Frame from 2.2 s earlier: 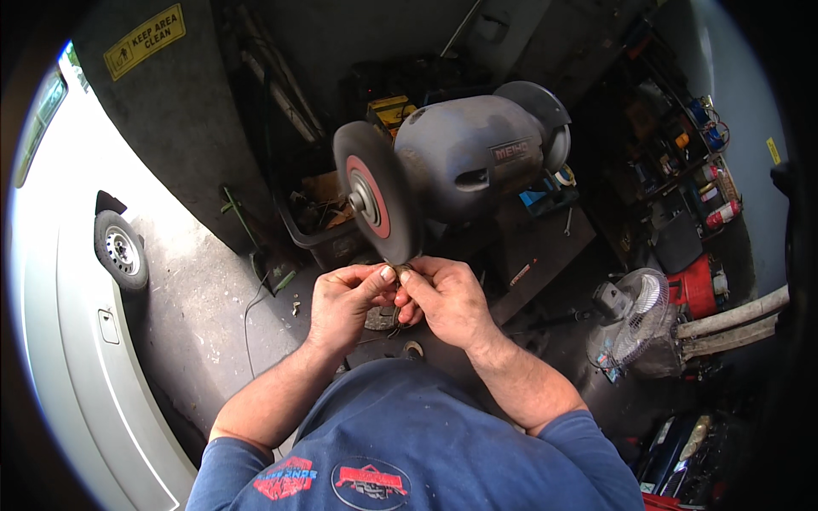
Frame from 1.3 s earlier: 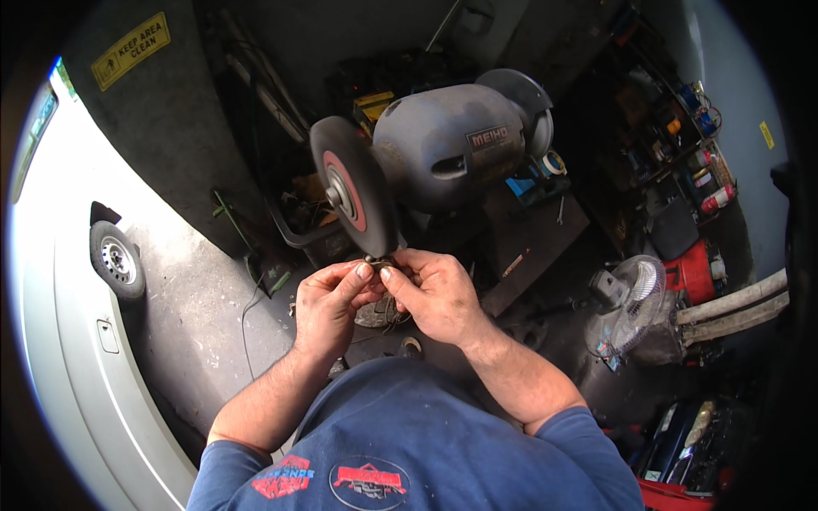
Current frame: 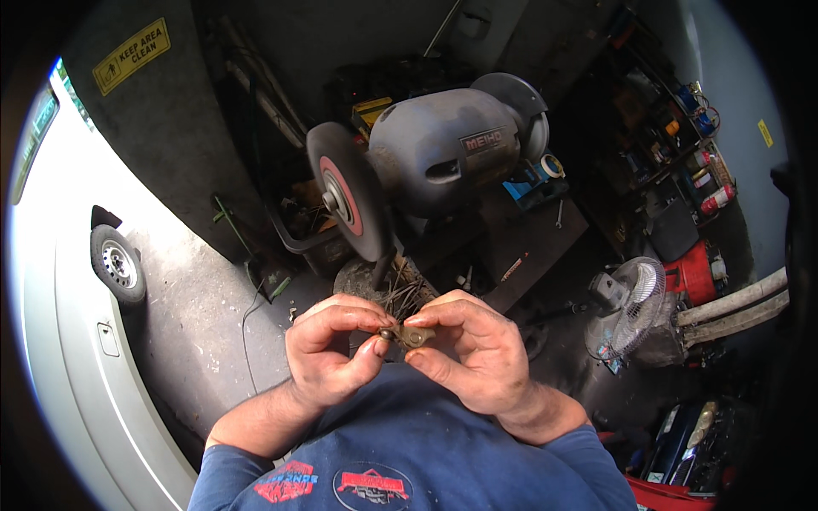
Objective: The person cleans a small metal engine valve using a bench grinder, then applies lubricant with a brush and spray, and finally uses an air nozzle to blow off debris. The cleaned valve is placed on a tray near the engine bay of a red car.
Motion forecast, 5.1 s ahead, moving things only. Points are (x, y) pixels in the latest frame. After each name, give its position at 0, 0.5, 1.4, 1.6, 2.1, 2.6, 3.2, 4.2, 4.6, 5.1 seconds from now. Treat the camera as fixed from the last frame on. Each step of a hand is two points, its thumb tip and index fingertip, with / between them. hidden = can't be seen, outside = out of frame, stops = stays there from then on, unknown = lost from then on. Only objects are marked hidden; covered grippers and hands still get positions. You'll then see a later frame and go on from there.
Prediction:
small metal rocker arm: (405, 335) (407, 343) (376, 267) (371, 264) (375, 269) (401, 306) (381, 267) (412, 348) (414, 336) (381, 285)
left hand: (385, 340)/(382, 321) (398, 366)/(394, 325) (360, 270)/(366, 266) (357, 267)/(363, 264) (362, 276)/(365, 270) (382, 315)/(391, 295) (359, 266)/(375, 270) (385, 356)/(397, 334) (386, 341)/(400, 322) (362, 290)/(377, 285)
right hand: (411, 358)/(410, 319) (419, 353)/(430, 338) (377, 276)/(367, 270) (373, 271)/(366, 268) (376, 281)/(371, 271) (406, 319)/(408, 285) (380, 276)/(380, 274) (412, 358)/(431, 328) (414, 345)/(432, 319) (386, 300)/(390, 301)

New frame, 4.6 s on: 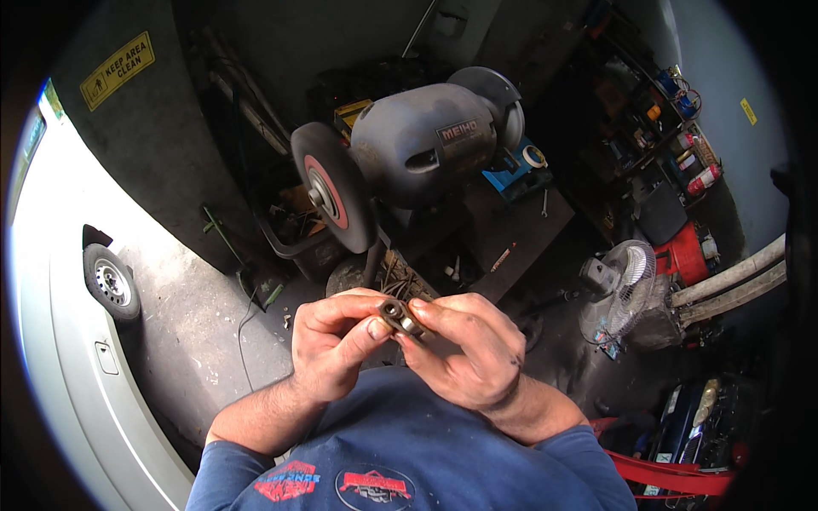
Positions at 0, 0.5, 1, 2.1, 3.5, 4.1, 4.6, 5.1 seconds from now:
small metal rocker arm: (403, 319) (370, 278) (307, 379) hidden hidden outside outside hidden
left hand: (376, 326)/(388, 307) (352, 284)/(366, 279) (298, 376)/(310, 373) (340, 411)/(349, 416) outside outside outside outside
right hand: (403, 328)/(419, 299) (375, 291)/(379, 292) (313, 396)/(322, 381) (340, 363)/(344, 364) (422, 377)/(395, 366) (382, 460)/(370, 457) outside outside

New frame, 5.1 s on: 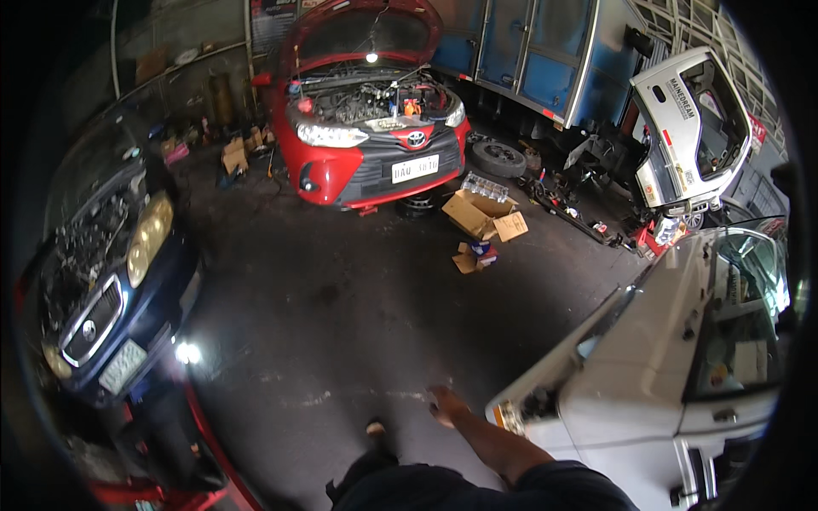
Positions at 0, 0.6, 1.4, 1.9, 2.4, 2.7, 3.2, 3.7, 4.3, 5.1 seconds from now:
small metal rocker arm: hidden hidden hidden hidden (330, 158) (317, 155) (305, 178) (303, 181) (306, 185) (308, 185)
aerosol spray can: (394, 101) (394, 101) (394, 101) (390, 101) (359, 126) (338, 155) (328, 164) (328, 174) stops
left hand: (304, 509)/(304, 505) (335, 355)/(335, 353) (329, 184)/(329, 187) (350, 239)/(349, 241) (326, 156)/(325, 155) (311, 155)/(312, 152) (299, 177)/(303, 176) (299, 180)/(298, 180) (301, 187)/(302, 181) (305, 186)/(304, 181)
right hand: (431, 403)/(431, 384) (479, 260)/(489, 248) (404, 135)/(409, 124) (385, 95)/(391, 84) (357, 119)/(345, 109) (338, 149)/(323, 140) (328, 159)/(312, 151) (328, 168)/(311, 161) stops

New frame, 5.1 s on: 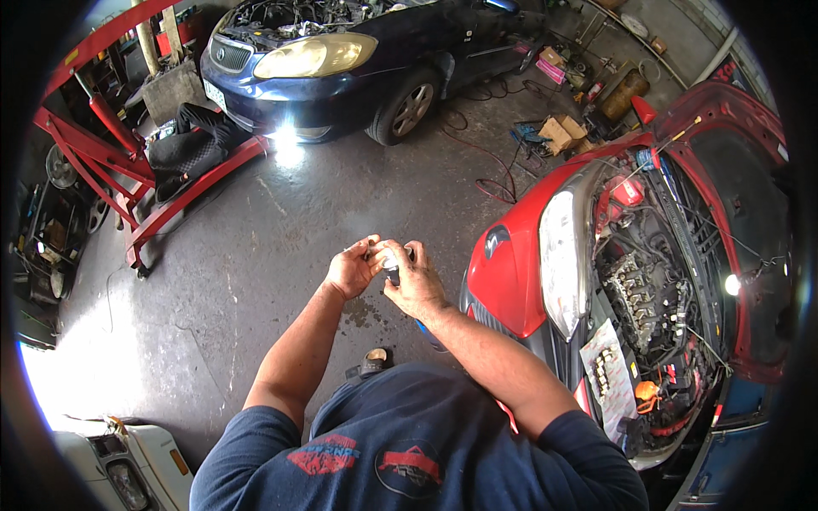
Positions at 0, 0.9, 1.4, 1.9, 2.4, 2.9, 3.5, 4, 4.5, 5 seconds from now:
small metal rocker arm: (371, 249) (368, 252) (343, 249) (273, 278) hidden hidden hidden hidden (422, 287) (452, 294)
aerosol spray can: (405, 284) (400, 286) (405, 288) (541, 376) (643, 447) (664, 379) (658, 370) stops
orange oil can with long spout: (647, 392) (647, 392) (647, 392) (647, 392) (647, 392) (647, 392) (647, 392) (633, 391) (648, 425) (499, 369)
left hand: (363, 243)/(377, 238) (364, 262)/(369, 238) (359, 244)/(365, 240) (273, 287)/(278, 288) (295, 271)/(298, 273) (333, 281)/(333, 280) (341, 312)/(342, 305) (372, 302)/(370, 308) (424, 290)/(431, 286) (446, 291)/(457, 289)
right hand: (391, 284)/(390, 243) (388, 289)/(382, 248) (396, 296)/(393, 256) (535, 367)/(574, 339) (666, 437)/(692, 447) (674, 370)/(694, 385) (650, 373)/(672, 381) (637, 402)/(639, 407) (661, 438)/(650, 437) (550, 384)/(531, 393)

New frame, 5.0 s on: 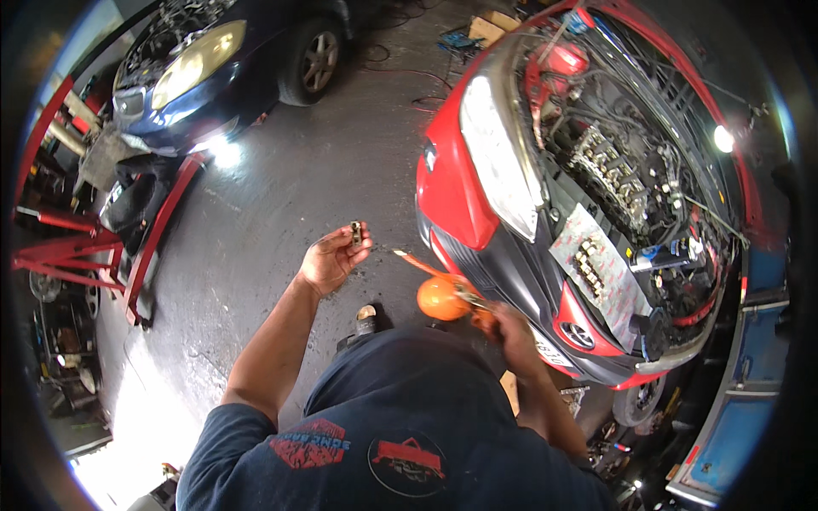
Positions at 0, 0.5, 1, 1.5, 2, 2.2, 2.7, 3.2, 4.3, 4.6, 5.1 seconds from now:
small metal rocker arm: (357, 233) (297, 250) (282, 245) (279, 254) (278, 256) (280, 257) (280, 259) (289, 261) (283, 263) (290, 272) (256, 303)
orange oil can with long spout: (445, 298) (358, 275) (340, 271) (343, 273) (340, 281) (341, 283) (354, 288) (347, 288) (345, 293) (351, 292) (396, 300)
left hand: (348, 232)/(362, 225) (287, 251)/(296, 235) (272, 247)/(281, 231) (276, 247)/(283, 241) (272, 256)/(281, 241) (271, 254)/(282, 243) (279, 257)/(288, 247) (284, 261)/(290, 247) (273, 256)/(289, 245) (281, 271)/(291, 261) (254, 306)/(260, 297)
right hand: (502, 305)/(484, 319) (379, 281)/(380, 292) (358, 270)/(366, 293) (366, 268)/(365, 289) (355, 280)/(363, 300) (358, 282)/(365, 302) (377, 288)/(376, 307) (368, 289)/(374, 308) (366, 292)/(371, 312) (375, 291)/(374, 309) (439, 303)/(430, 321)

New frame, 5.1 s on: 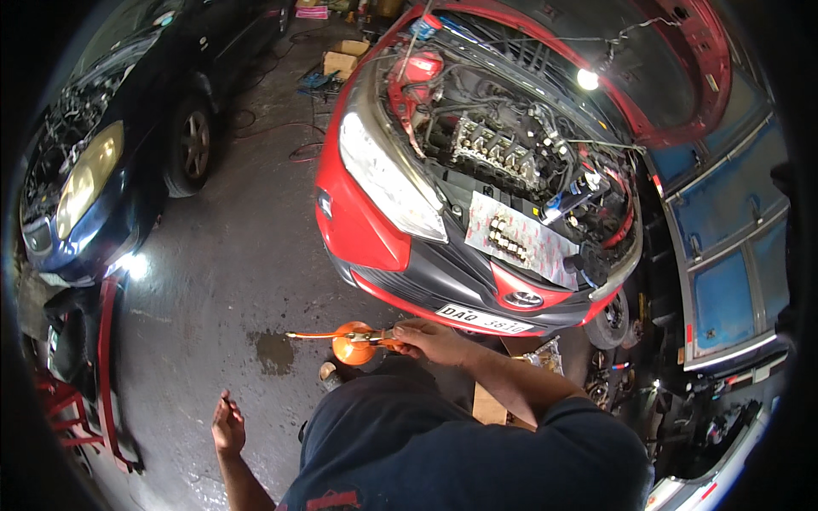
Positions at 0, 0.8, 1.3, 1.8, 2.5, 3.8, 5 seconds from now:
small metal rocker arm: (230, 404) (351, 215) (448, 102) (475, 128) (496, 150) stops
orange oil can with long spout: (355, 344) (560, 322) (614, 333) (603, 385) (604, 384) (593, 323) (588, 298)
left hand: (231, 407)/(231, 396) (250, 339)/(250, 342) (448, 100)/(443, 102) (508, 135)/(504, 133) (500, 152)/(493, 147) stops
right hand: (395, 329)/(394, 348) (600, 345)/(587, 342) (636, 360)/(619, 359) (618, 409)/(608, 399) (620, 402)/(614, 397) (620, 347)/(610, 332) (615, 319)/(602, 308)

